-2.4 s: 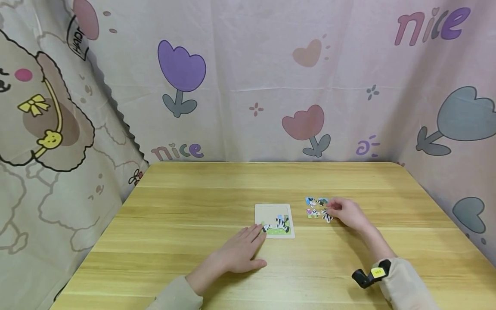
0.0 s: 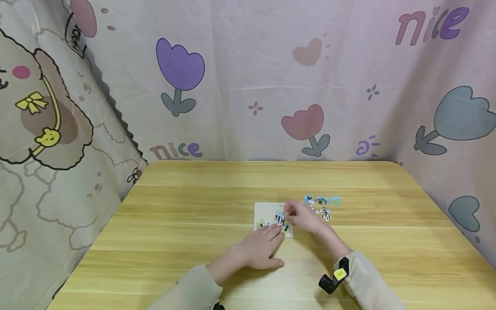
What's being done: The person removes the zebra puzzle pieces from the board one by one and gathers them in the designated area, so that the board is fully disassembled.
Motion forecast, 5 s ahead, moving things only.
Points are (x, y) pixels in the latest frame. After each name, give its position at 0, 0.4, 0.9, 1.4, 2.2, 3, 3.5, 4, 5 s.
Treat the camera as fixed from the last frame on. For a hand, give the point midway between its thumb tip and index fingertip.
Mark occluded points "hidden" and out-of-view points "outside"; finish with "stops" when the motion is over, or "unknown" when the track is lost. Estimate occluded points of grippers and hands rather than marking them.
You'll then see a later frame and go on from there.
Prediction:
blue puzzle piece with zebra stripes: (282, 218) (291, 213) (330, 210) (343, 216) stops
green corner puzzle piece with one hoof: (262, 225) (262, 225) (262, 225) (262, 225) (262, 225) (262, 225) (268, 227) (267, 227) (275, 222)
right hand: (281, 219) (293, 213) (332, 212) (345, 216) (336, 209) (278, 216) (266, 229) (266, 231) (273, 222)

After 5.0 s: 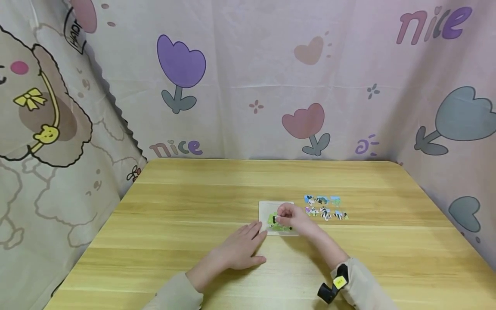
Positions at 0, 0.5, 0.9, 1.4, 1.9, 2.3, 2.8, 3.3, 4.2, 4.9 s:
green corner puzzle piece with one hoof: (275, 220) (309, 218) (318, 227) stops
green grass edge puzzle piece: (279, 228) (279, 228) (279, 228) (279, 228) (279, 228) (279, 228) (279, 228) (279, 228) (278, 227) (315, 221)
right hand: (273, 221) (308, 219) (315, 227) (314, 227) (313, 225) (305, 216) (283, 221) (279, 228) (279, 227) (315, 223)

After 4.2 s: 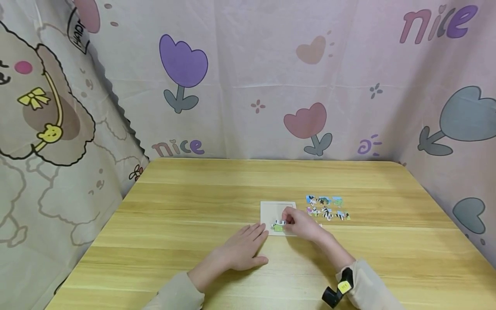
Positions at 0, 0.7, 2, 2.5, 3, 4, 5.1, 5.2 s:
green grass edge puzzle piece: (279, 226) (316, 221) (331, 229) stops
green corner puzzle piece with zebra legs: (291, 226) (291, 226) (291, 226) (291, 226) (291, 226) (291, 225) (328, 221) (333, 221)
right hand: (280, 227) (317, 223) (332, 227) (318, 220) (290, 222) (285, 228) (324, 219) (331, 221)

